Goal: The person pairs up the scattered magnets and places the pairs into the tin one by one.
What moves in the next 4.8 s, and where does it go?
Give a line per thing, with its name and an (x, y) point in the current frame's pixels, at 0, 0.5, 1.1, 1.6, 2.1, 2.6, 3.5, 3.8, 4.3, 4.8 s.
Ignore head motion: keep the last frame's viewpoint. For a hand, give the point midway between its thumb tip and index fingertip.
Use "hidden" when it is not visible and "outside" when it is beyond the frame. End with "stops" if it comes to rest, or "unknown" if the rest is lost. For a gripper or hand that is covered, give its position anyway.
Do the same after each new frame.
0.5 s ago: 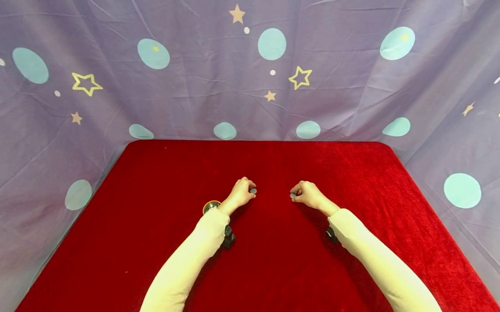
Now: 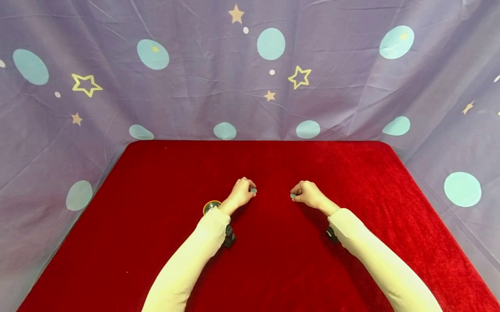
small round gray magnet: (253, 191) (255, 193) (260, 196) (265, 197) (268, 199) stops
small round gray magnet: (293, 196) (290, 195) (286, 197) (281, 198) (278, 199) stops
left hand: (249, 191) (253, 194) (256, 196) (262, 200) (264, 201) (266, 202) (265, 200) (262, 201) (251, 203) (237, 206)
right hand: (287, 197) (285, 196) (279, 197) (275, 199) (272, 201) (270, 202) (270, 201) (269, 200) (266, 201) (264, 203)

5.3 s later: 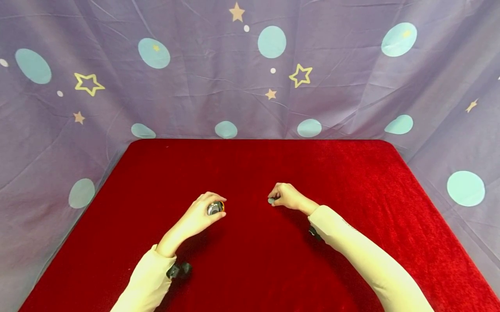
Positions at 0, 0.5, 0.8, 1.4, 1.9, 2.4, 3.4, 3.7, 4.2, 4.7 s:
small round gray magnet: (271, 201) (271, 201) (271, 201) (271, 201) (268, 201) (256, 202) (232, 205) (226, 206) (219, 205) (215, 205)
left hand: (220, 208) (208, 208) (205, 207) stops
right hand: (265, 201) (265, 202) (265, 202) (265, 202) (263, 202) (250, 202) (225, 207) (220, 207) (213, 206) (209, 207)

